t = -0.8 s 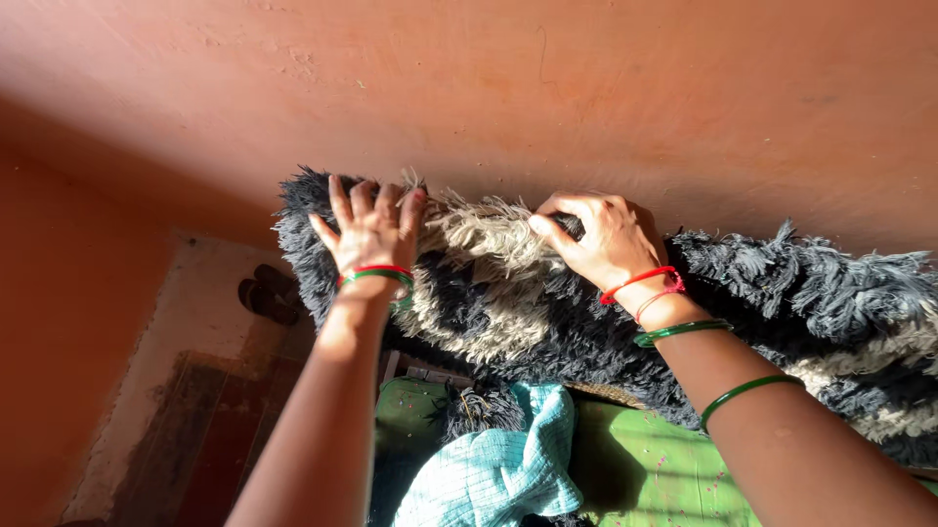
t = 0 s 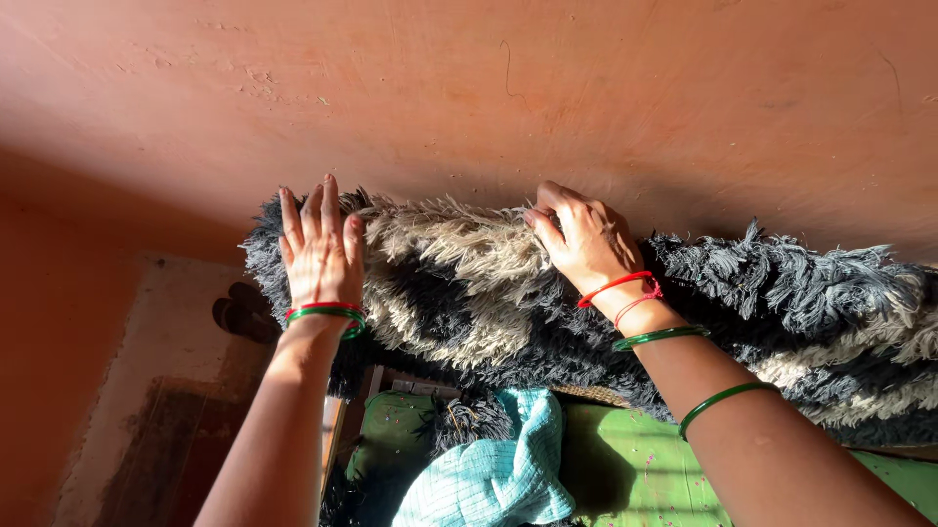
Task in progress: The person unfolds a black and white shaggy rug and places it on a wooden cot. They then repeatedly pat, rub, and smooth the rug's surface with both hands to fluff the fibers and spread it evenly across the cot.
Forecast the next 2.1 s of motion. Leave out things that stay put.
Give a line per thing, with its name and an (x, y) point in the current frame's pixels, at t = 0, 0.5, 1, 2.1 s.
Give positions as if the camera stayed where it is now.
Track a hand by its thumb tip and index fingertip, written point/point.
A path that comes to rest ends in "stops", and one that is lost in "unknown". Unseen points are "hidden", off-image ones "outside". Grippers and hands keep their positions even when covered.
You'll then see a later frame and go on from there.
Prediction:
black and white shaggy rug: (586, 322) (585, 324) (601, 328) outside
left hand: (357, 218)/(328, 178) (443, 256)/(412, 199) (452, 259)/(413, 189) outside/(401, 218)
right hand: (527, 213)/(546, 215) (506, 238)/(532, 219) (528, 272)/(524, 209) unknown

